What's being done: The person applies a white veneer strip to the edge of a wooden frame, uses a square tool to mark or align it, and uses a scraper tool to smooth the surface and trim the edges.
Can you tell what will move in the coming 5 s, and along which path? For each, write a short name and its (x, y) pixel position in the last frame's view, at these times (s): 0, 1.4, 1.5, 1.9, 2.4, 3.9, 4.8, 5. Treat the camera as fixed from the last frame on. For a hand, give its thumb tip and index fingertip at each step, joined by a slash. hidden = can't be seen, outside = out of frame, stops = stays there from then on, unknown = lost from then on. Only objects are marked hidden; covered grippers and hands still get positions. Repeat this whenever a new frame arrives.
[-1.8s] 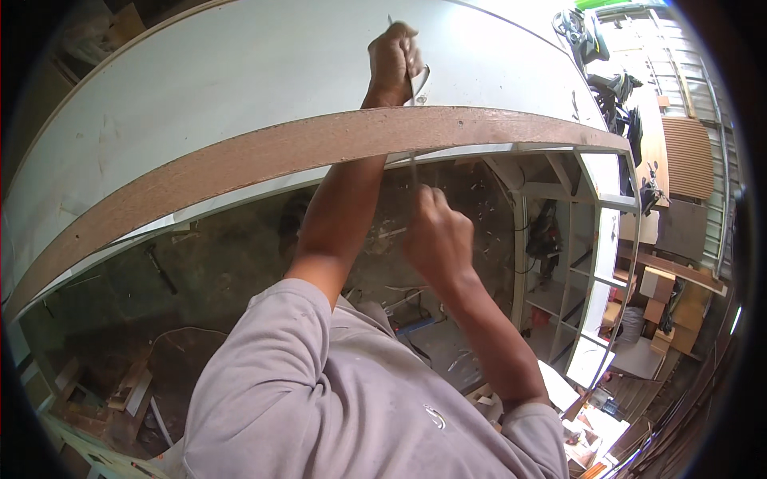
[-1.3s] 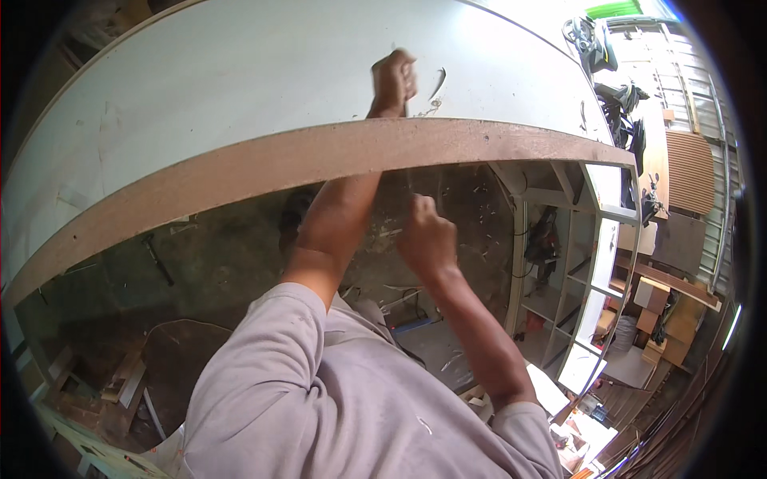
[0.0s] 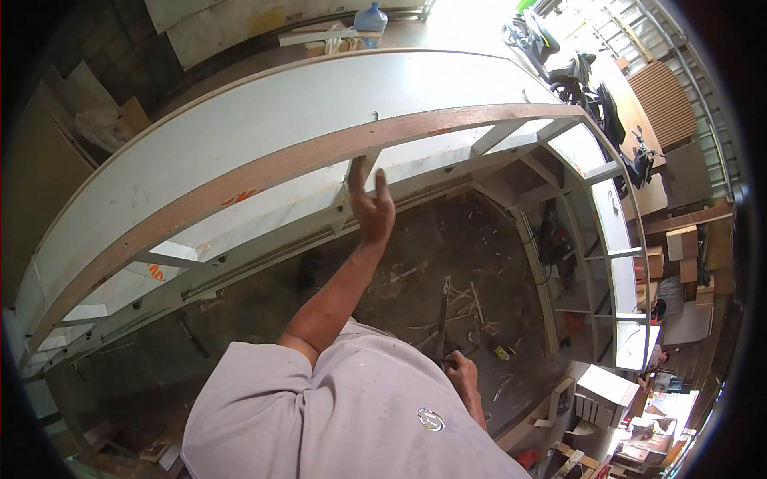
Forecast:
metal try square with red handle: (443, 321) (461, 325) (464, 329) (457, 328) (459, 334) (446, 329) (449, 333) (449, 338)
left hand: (378, 173)/(360, 156) (368, 180)/(366, 183) (370, 192)/(369, 193) (371, 155)/(371, 152) (396, 208)/(396, 216) (355, 197)/(352, 194) (355, 206)/(353, 204) (384, 273)/(376, 272)

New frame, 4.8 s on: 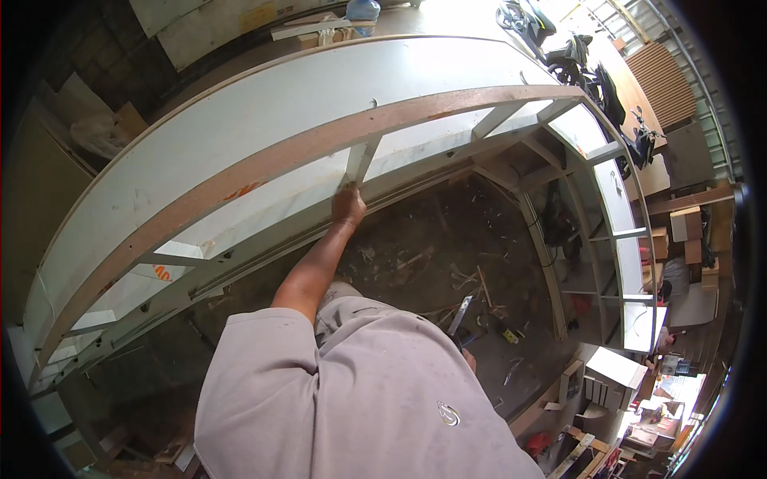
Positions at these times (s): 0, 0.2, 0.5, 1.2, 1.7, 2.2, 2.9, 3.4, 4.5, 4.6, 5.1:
metal try square with red handle: (459, 320) (459, 324) (434, 294) (306, 260) (290, 233) (293, 230) (304, 228) (317, 197) (332, 209) (337, 193) (338, 195)
left hand: (362, 197)/(359, 194) (393, 261)/(386, 261) (390, 276)/(378, 279) (289, 223)/(295, 235) (262, 195)/(248, 190) (270, 187)/(257, 194) (276, 185)/(264, 192) (290, 168)/(278, 175) (309, 166)/(297, 170) (312, 160)/(300, 165) (316, 157)/(304, 161)
right hand: (452, 357)/(456, 356) (455, 356)/(457, 353) (446, 315)/(444, 312) (317, 296)/(325, 285) (306, 245)/(293, 251) (307, 234)/(296, 239) (319, 228)/(308, 235) (332, 209)/(321, 218) (350, 210)/(340, 217) (353, 204)/(343, 212) (354, 202)/(344, 208)

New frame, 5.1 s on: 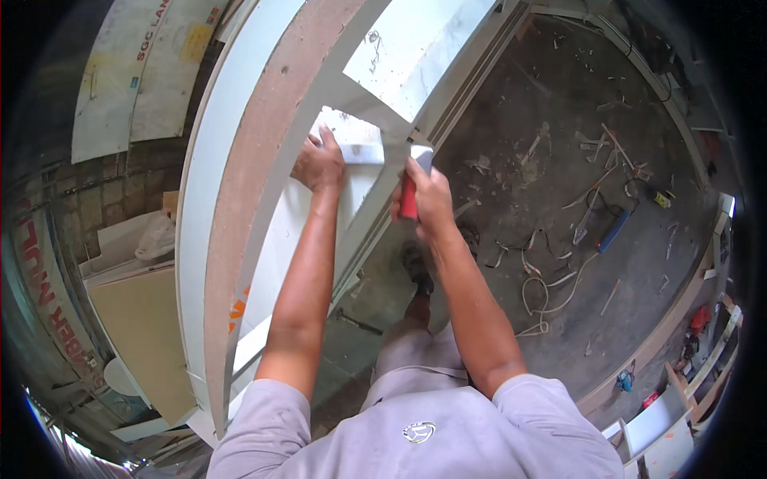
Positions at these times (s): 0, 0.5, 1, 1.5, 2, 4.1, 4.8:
metal try square with red handle: (386, 154) (370, 189) (376, 198) (341, 199) (352, 216) (301, 267) (297, 278)
left hand: (327, 126)/(319, 141) (286, 243)/(282, 239) (354, 295)/(315, 285) (352, 296)/(312, 283) (349, 305)/(313, 286) (213, 347)/(227, 337) (216, 345)/(228, 334)
right hand: (410, 155)/(403, 170) (406, 241)/(391, 193) (407, 242)/(377, 216) (378, 241)/(349, 220) (383, 257)/(351, 239) (338, 301)/(313, 287) (330, 310)/(304, 297)

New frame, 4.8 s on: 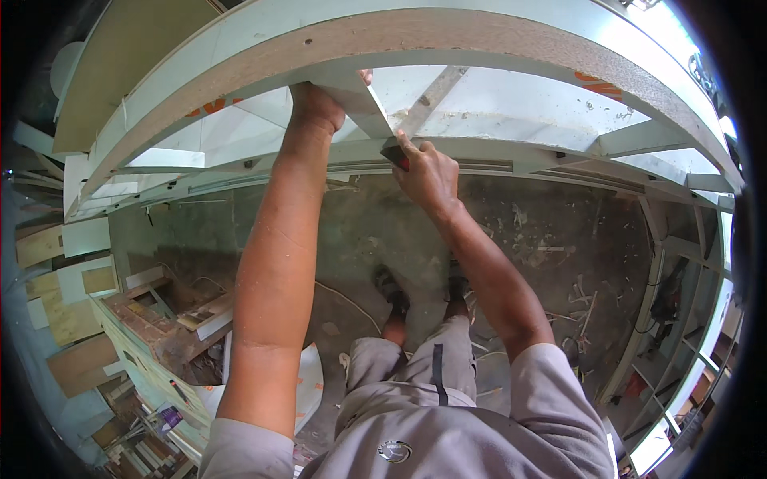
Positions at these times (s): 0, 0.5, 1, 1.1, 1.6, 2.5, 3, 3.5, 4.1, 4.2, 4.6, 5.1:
metal try square with red handle: (419, 113) (537, 135) (525, 135) (542, 140) (471, 162) (378, 93) (372, 89) (387, 96) (372, 89) (378, 93) (368, 103) (374, 109)
left hand: (325, 39)/(354, 50) (313, 38)/(343, 55) (301, 51)/(334, 60) (310, 54)/(336, 63) (284, 114)/(304, 106) (436, 2)/(410, 6) outside outside outside outside/(393, 4) (392, 12)/(386, 20) (381, 27)/(377, 32)
right hand: (399, 169)/(400, 132) (508, 188)/(512, 156) (501, 192)/(503, 156) (514, 190)/(518, 156) (448, 237)/(456, 202) (379, 179)/(381, 162) (369, 145)/(373, 132) (399, 171)/(396, 159) (368, 154)/(373, 130) (369, 173)/(375, 151) (357, 176)/(362, 156) (363, 178)/(370, 162)

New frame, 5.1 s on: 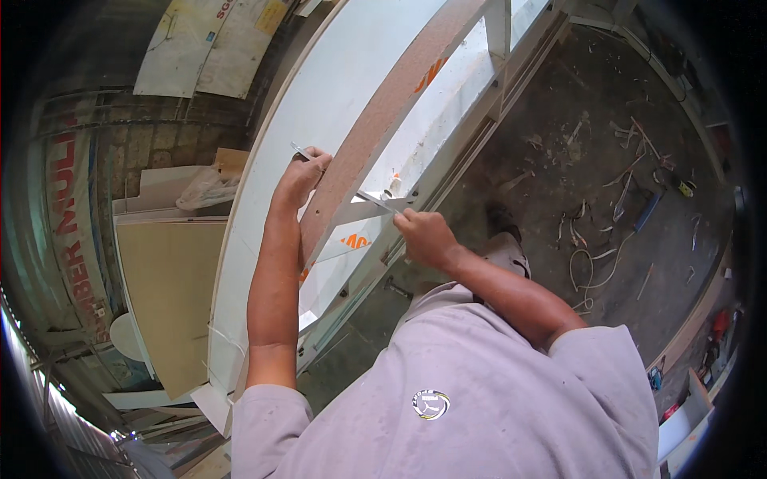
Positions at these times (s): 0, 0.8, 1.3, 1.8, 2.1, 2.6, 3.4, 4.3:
metal try square with red handle: (374, 201) (363, 194) (378, 200) (380, 182) (480, 115) (476, 144) (445, 228) (393, 234)
curled white veneer scrap: hidden (401, 179) (401, 179) (401, 179) (362, 235) (444, 201) hidden hidden
left hand: (328, 159)/(329, 163) (331, 164)/(333, 168) (337, 168)/(343, 172) (311, 148)/(309, 160) (371, 206)/(368, 206) (446, 213)/(443, 201) (445, 222)/(453, 211) (326, 184)/(330, 188)
right hand: (408, 239)/(402, 228) (407, 226)/(401, 218) (414, 229)/(410, 222) (419, 213)/(416, 205) (498, 161)/(497, 155) (513, 190)/(511, 182) (462, 293)/(464, 248) (414, 275)/(394, 233)

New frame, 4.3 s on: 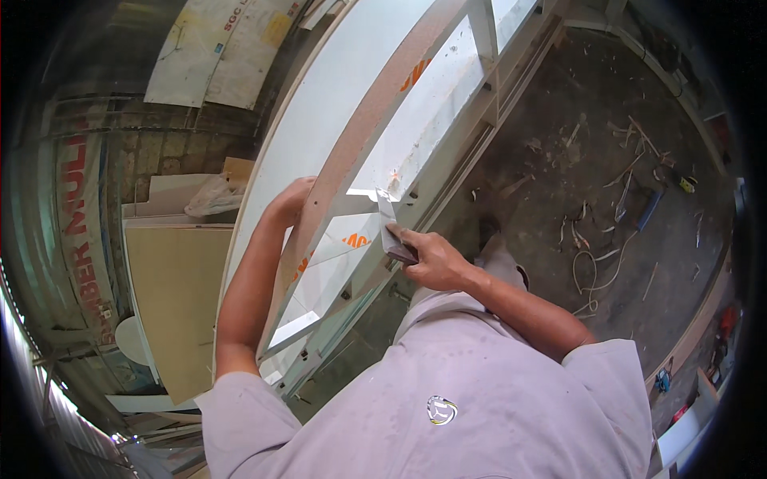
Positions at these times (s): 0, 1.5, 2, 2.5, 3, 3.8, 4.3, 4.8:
metal try square with red handle: (389, 228) (375, 218) (373, 213) (368, 215) (377, 220) (351, 219) (380, 212) (366, 220)
right hand: (410, 267)/(391, 228) (388, 260)/(377, 220) (389, 254)/(375, 214) (386, 259)/(369, 214) (400, 258)/(369, 210) (378, 254)/(353, 205) (401, 270)/(381, 215) (390, 252)/(381, 231)

